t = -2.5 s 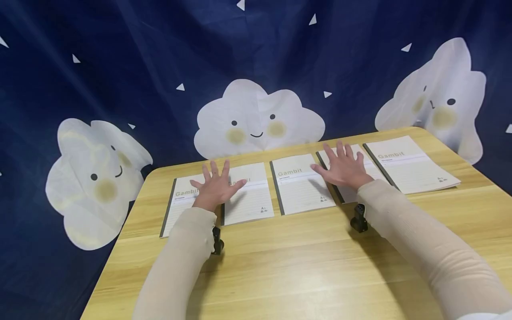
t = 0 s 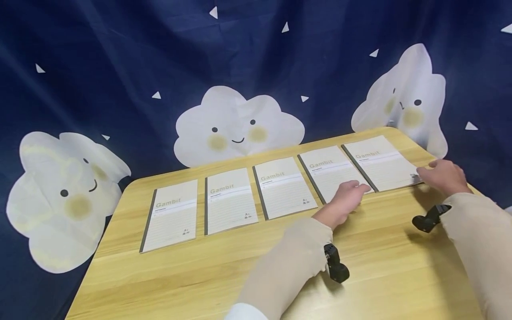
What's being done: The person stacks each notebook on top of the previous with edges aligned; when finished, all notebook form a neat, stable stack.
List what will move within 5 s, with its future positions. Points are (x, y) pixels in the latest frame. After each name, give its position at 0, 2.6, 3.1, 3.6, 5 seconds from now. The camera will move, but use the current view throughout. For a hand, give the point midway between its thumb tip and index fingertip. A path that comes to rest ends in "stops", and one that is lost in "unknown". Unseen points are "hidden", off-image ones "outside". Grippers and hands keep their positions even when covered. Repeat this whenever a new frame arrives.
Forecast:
left hand: (370, 189) (393, 199) (389, 199) (386, 194) (368, 192)

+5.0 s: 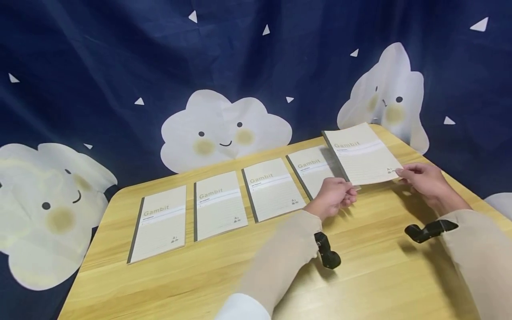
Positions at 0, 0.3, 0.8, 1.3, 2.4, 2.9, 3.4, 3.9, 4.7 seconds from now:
cream notebook with dark spine: (362, 154) (346, 155) (313, 163) (287, 172) (273, 185) stops
left hand: (354, 189) (333, 189) (299, 199) (273, 208) (256, 221) (255, 221) (256, 222) (255, 222) (260, 216)
right hand: (396, 171) (378, 174) (344, 182) (317, 188) (301, 200) (302, 200) (301, 200) (302, 201) (307, 192)

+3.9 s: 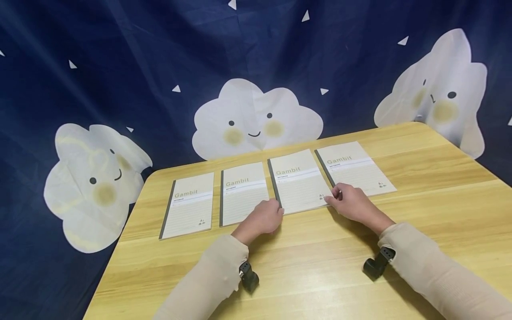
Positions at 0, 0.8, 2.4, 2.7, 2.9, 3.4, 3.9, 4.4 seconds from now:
left hand: (280, 216) (286, 210) (350, 196) (352, 194) (353, 194) (356, 197) (355, 200) (350, 196)
right hand: (330, 199) (336, 190) (389, 181) (387, 183) (386, 184) (389, 184) (391, 182) (394, 177)

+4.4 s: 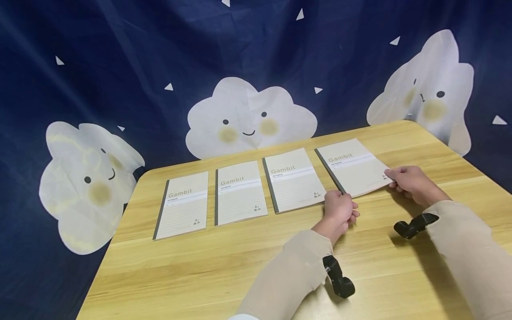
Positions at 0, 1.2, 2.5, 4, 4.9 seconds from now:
cream notebook with dark spine: (353, 166) (357, 167) (317, 169) (295, 178) (293, 179)
left hand: (345, 194) (348, 197) (298, 205) (278, 214) (276, 215)
right hand: (387, 174) (391, 177) (346, 183) (323, 188) (323, 192)

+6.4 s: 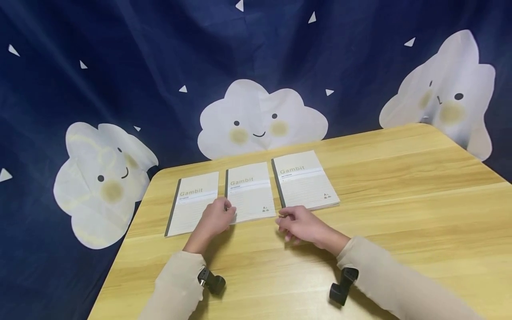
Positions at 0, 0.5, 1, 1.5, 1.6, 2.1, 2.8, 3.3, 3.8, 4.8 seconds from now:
left hand: (232, 210) (224, 218) (222, 221) (223, 223) (223, 223) (224, 224) (227, 220) (225, 224) (224, 226) (221, 228)

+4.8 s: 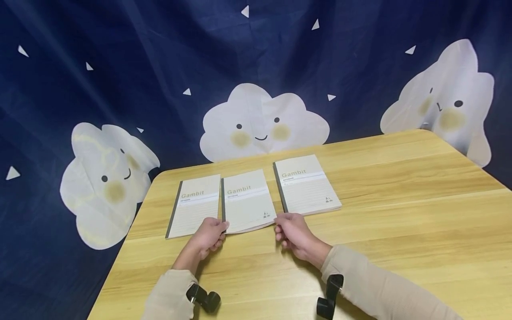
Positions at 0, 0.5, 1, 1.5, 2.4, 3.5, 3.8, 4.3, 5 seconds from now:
cream notebook with dark spine: (248, 200) (249, 201) (249, 201) (249, 196) (284, 180) (304, 181) stops
left hand: (223, 230) (224, 232) (224, 232) (225, 230) (263, 212) (284, 210) (285, 210) (286, 211) (280, 213)
right hand: (274, 219) (270, 222) (271, 221) (273, 222) (312, 201) (334, 203) (336, 204) stops

